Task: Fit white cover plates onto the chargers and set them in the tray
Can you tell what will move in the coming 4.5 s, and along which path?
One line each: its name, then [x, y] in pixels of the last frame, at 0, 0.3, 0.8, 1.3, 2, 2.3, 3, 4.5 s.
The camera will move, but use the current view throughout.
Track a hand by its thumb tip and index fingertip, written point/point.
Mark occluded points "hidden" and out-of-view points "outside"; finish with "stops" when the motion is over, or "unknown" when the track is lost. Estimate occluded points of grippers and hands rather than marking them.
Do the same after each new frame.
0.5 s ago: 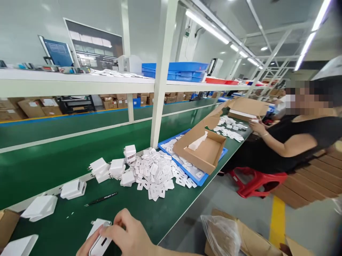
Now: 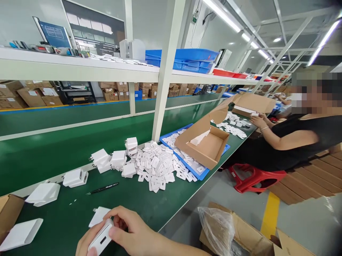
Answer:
white charger: [102, 238] [109, 234] [113, 233] [113, 230] [115, 240] [113, 234] [107, 244] [100, 241]
white cover plate: [103, 240] [111, 239] [115, 243] [116, 238] [117, 255] [115, 245] outside [100, 254]
right hand: [105, 234]/[103, 220] [111, 233]/[102, 223] [114, 237]/[108, 223] [115, 231]/[111, 225] outside/[113, 224] [114, 241]/[110, 227] [109, 253]/[105, 232] [99, 254]/[97, 234]

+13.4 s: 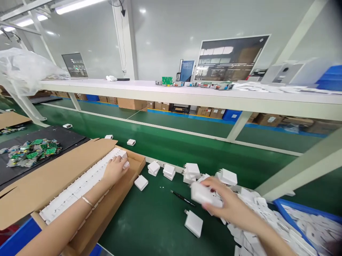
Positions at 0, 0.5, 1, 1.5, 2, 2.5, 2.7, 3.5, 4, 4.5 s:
white charger: [203, 193] [166, 237] [169, 235] outside outside outside outside [182, 247] [182, 252] [178, 244]
white cover plate: outside outside outside outside outside outside outside [180, 255] outside [176, 253]
left hand: [127, 165]/[126, 162] [139, 193]/[140, 180] [164, 239]/[172, 223] [171, 244]/[184, 249] [171, 241]/outside [178, 247]/[189, 253] [177, 249]/[190, 253] [174, 248]/[184, 237] [174, 246]/[184, 242] [171, 248]/[178, 238]
right hand: [205, 202]/[201, 188] [168, 253]/[170, 226] outside outside/[184, 252] outside/[196, 250] outside/[174, 244] outside/[175, 245] [183, 245]/[176, 231] [183, 247]/[177, 238] [174, 246]/[174, 240]

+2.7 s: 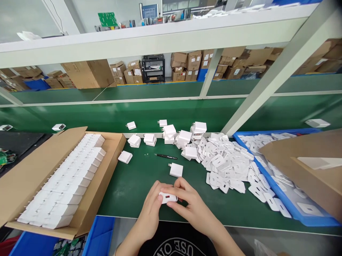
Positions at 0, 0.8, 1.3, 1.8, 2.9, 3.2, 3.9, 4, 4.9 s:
white charger: [168, 198] [165, 190] [166, 193] [163, 190] [148, 186] [119, 168] [95, 139] [94, 138] [100, 138]
white charger: [131, 125] [131, 125] [131, 125] [131, 125] [158, 123] [152, 161] [157, 162] stops
white cover plate: [168, 197] [165, 195] [166, 196] [163, 195] [150, 188] hidden hidden hidden hidden
left hand: [162, 192]/[173, 190] [160, 192]/[168, 183] [161, 191]/[169, 185] [160, 193]/[166, 185] [146, 185]/[154, 180] [118, 172]/[115, 161] [111, 145]/[105, 141] [109, 145]/[105, 142] [179, 175]/[174, 160]
right hand: [169, 201]/[159, 190] [166, 188]/[161, 181] [167, 189]/[163, 185] [161, 191]/[161, 187] [161, 132]/[159, 131] [155, 173]/[152, 171] [191, 180]/[188, 172] [200, 174]/[197, 168] [201, 176]/[195, 176]

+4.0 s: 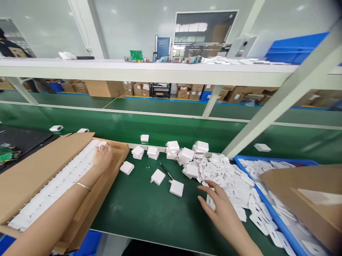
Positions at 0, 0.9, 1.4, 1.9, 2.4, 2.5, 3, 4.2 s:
white charger: [177, 188] [179, 188] [178, 200] [170, 205] [168, 205] [171, 206] [176, 212] [175, 207]
white cover plate: hidden [197, 197] [194, 199] [193, 201] [189, 199] [188, 199] [176, 210] [174, 210]
left hand: [114, 154]/[110, 150] [181, 193]/[176, 176] [172, 193]/[182, 193] [164, 195]/[176, 203] [162, 196]/[172, 202] [165, 198]/[174, 202] [170, 200]/[180, 207] [169, 206]/[179, 200]
right hand: [202, 195]/[199, 188] [202, 197]/[196, 197] [198, 199]/[190, 199] [198, 204]/[191, 198] [191, 199]/[190, 204] [191, 198]/[189, 206] [178, 204]/[173, 206] [176, 201]/[173, 203]

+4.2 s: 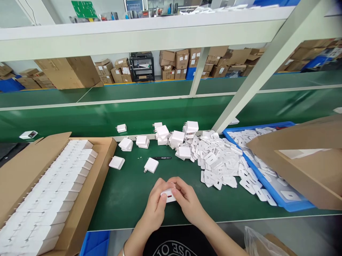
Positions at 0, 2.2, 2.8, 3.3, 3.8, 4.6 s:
white charger: [169, 195] [142, 188] [108, 183] [88, 147] [93, 150] [93, 150]
white charger: [121, 128] [165, 111] [170, 179] [172, 176] stops
white cover plate: [169, 196] [143, 193] hidden hidden hidden hidden
left hand: [164, 193]/[174, 185] [134, 185]/[146, 179] [104, 182]/[108, 174] [96, 147]/[92, 145] [132, 169]/[132, 159] unknown
right hand: [171, 188]/[168, 189] [165, 117]/[163, 112] [179, 178]/[169, 177] [187, 172]/[181, 158] [202, 170]/[201, 165] [210, 173]/[210, 178]

